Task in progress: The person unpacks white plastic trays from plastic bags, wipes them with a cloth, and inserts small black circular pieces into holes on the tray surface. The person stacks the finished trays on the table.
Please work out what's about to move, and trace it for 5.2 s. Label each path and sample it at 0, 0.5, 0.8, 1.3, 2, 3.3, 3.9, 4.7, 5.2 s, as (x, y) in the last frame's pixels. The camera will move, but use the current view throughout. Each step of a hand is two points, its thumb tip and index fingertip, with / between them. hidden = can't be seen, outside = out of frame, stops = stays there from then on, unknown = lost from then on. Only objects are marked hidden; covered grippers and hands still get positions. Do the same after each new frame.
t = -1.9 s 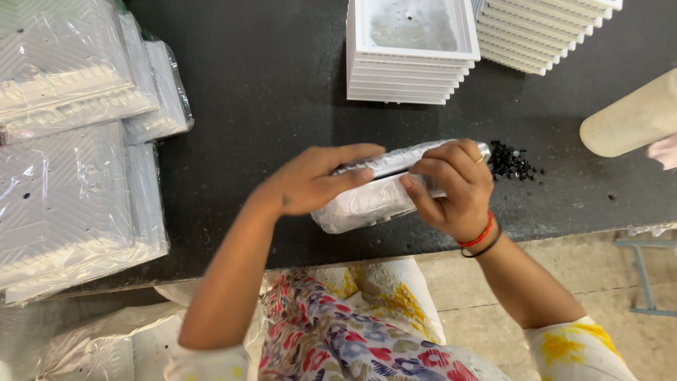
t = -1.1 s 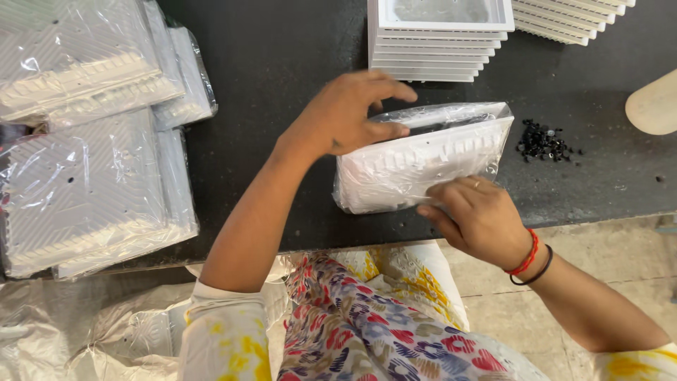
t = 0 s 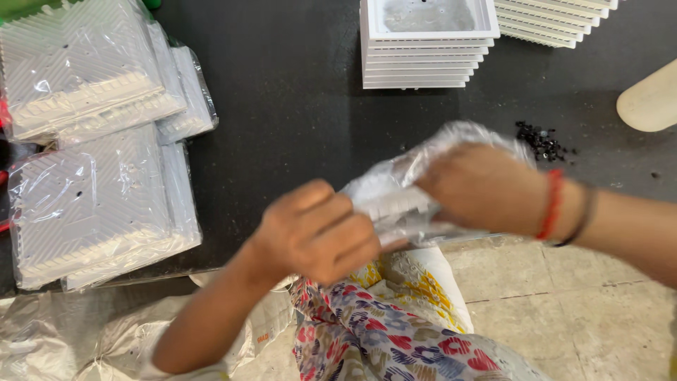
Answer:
white square plastic tray: (400, 210) (398, 211) (411, 207) (441, 170) (443, 150) (415, 181) (415, 181) (445, 177) (432, 177)
white square plastic tray: (386, 178) (354, 200) (341, 209) (378, 175) (378, 175) hidden hidden hidden hidden
clear plastic bag: (418, 185) (452, 195) (363, 214) (294, 213) (306, 204) (225, 334) (210, 307) hidden hidden
left hand: (399, 227)/(357, 237) (343, 271)/(319, 227) (300, 235)/(302, 246) (234, 245)/(233, 248) (251, 234)/(248, 235) outside/(108, 368) (230, 303)/(200, 319) (321, 283)/(321, 276) (388, 185)/(372, 166)
right hand: (422, 221)/(414, 179) (434, 230)/(440, 177) (449, 186)/(442, 178) (478, 161)/(470, 159) (473, 193)/(478, 180) (281, 325)/(253, 279) (294, 303)/(276, 276) (481, 193)/(498, 180) (479, 186)/(490, 166)

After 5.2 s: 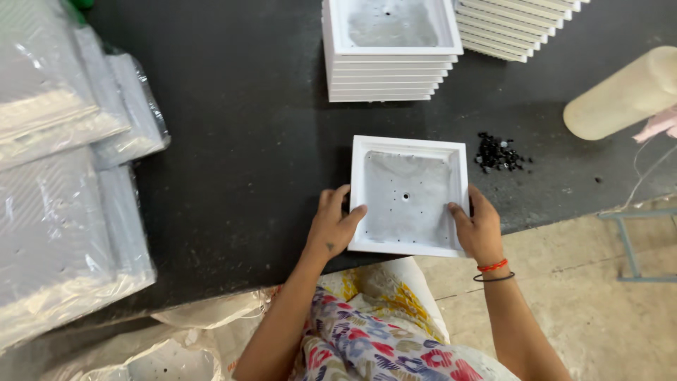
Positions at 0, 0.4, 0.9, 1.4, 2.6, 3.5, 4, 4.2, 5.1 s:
white square plastic tray: (408, 196) (411, 196) (410, 195) (410, 195) (388, 199) outside outside outside (452, 25)
stack of white trays: (389, 48) (389, 48) (389, 48) (389, 48) (389, 48) (389, 48) (389, 48) (389, 48) (438, 61)
left hand: (365, 206)/(348, 185) (366, 210)/(353, 190) (364, 209)/(353, 190) (364, 210)/(353, 191) (337, 217)/(333, 219) outside/(333, 7) outside/(329, 15) outside/(311, 6) (371, 47)/(371, 55)
right hand: (453, 205)/(463, 184) (454, 204)/(463, 184) (454, 204)/(464, 184) (453, 205)/(463, 185) (433, 212)/(442, 194) outside (445, 4)/outside (479, 10)/(460, 16) (482, 126)/(476, 121)

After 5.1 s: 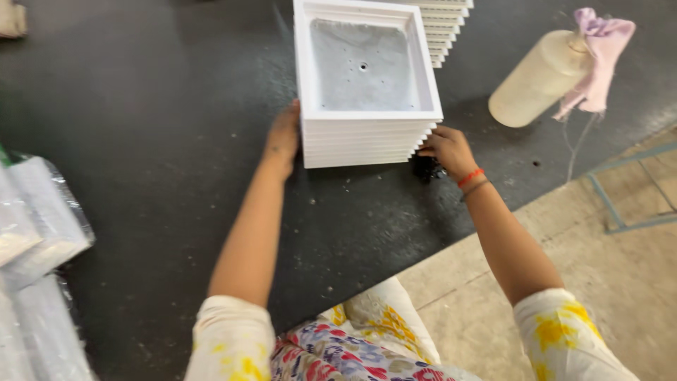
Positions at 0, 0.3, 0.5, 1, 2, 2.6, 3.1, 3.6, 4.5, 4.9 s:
white square plastic tray: (365, 61) (354, 70) (354, 70) (356, 69) (407, 230) (415, 237) (350, 242) (307, 265) (312, 266) (315, 269)
pink cloth: (598, 64) (598, 64) (598, 64) (598, 64) (598, 64) (598, 64) (598, 64) (602, 78) (608, 66) (458, 178)
left hand: (293, 100)/(299, 102) (253, 85)/(257, 75) (327, 113)/(306, 87) (347, 125)/(358, 110) (338, 345)/(336, 327) (345, 347)/(347, 330) (276, 288)/(262, 246) (246, 255)/(249, 247) (252, 254)/(254, 244) (258, 255)/(252, 243)
right hand: (431, 139)/(424, 135) (471, 174)/(468, 170) (470, 174)/(468, 171) (469, 177)/(467, 175) (511, 228)/(473, 194) (519, 227)/(486, 195) (458, 233)/(429, 211) (593, 50)/(617, 35) (646, 26)/(636, 11) (494, 156)/(472, 138)

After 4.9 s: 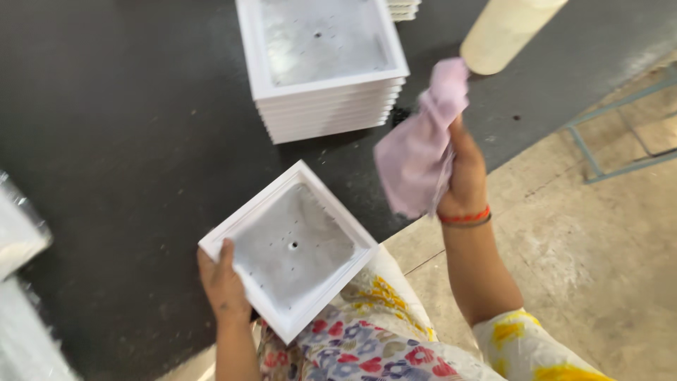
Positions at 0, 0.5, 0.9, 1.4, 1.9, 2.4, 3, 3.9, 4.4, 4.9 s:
white square plastic tray: (289, 249) (299, 246) (306, 250) (299, 247) (280, 230) (278, 226) (275, 220) (265, 230) (278, 225) (266, 236)
pink cloth: (421, 143) (298, 154) (269, 215) (294, 170) (351, 228) (318, 191) (279, 290) (349, 154) (417, 102) (474, 58)
left hand: (227, 240)/(220, 228) (225, 244)/(233, 231) (213, 247)/(235, 233) (226, 241)/(236, 234) (210, 228)/(216, 220) (204, 226)/(212, 218) (204, 228)/(213, 219) (161, 262)/(156, 253) (340, 265)/(316, 230) (284, 287)/(281, 270)
right hand: (458, 117)/(436, 100) (321, 168)/(324, 166) (250, 234)/(231, 223) (287, 191)/(269, 185) (361, 217)/(345, 207) (307, 164)/(291, 156) (298, 307)/(287, 300) (379, 106)/(363, 92) unknown

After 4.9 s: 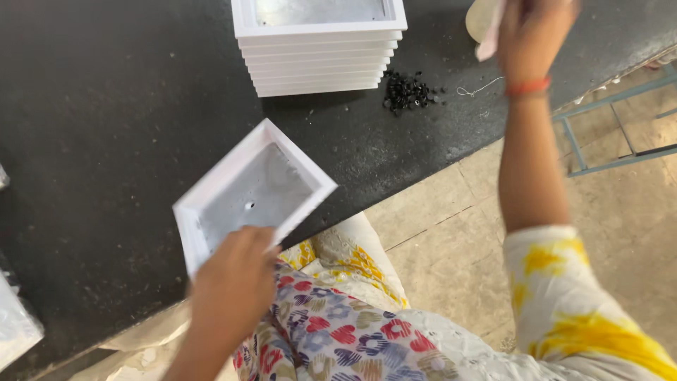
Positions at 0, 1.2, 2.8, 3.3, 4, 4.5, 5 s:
white square plastic tray: (252, 201) (237, 205) (193, 267) stops
pink cloth: (491, 32) (587, 17) (238, 201) (169, 106) (220, 102) (266, 99) (191, 47)
left hand: (268, 255)/(266, 238) (177, 212)/(172, 204) (188, 163)/(169, 154) outside unknown
right hand: (491, 34)/(486, 31) outside (412, 135)/(397, 152) (431, 188)/(431, 195) (434, 156)/(452, 66) (348, 220)/(342, 235) (528, 143)/(487, 185)

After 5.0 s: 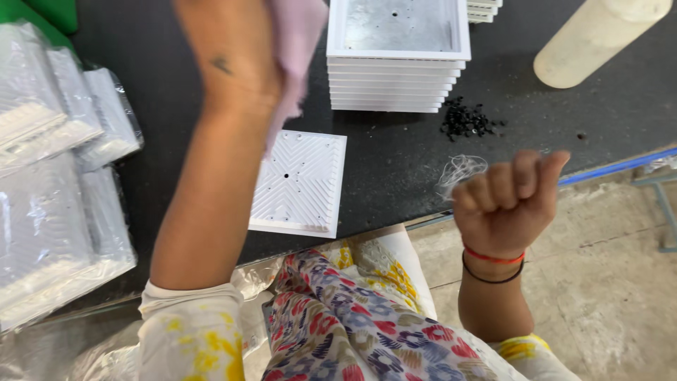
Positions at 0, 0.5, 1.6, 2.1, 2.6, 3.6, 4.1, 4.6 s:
pink cloth: (296, 53) (390, 64) (385, 197) (255, 166) (298, 170) (326, 129) (336, 163) (382, 120)
left hand: outside outside (381, 219)/(386, 188) (203, 100)/(193, 97) (315, 98)/(317, 74) (326, 107)/(334, 82) unknown
right hand: (563, 152)/(522, 185) (352, 140)/(417, 109) (519, 158)/(496, 181) (631, 193)/(617, 217) (558, 193)/(554, 197) (537, 161)/(522, 178) (416, 204)/(421, 208) (522, 213)/(518, 219)

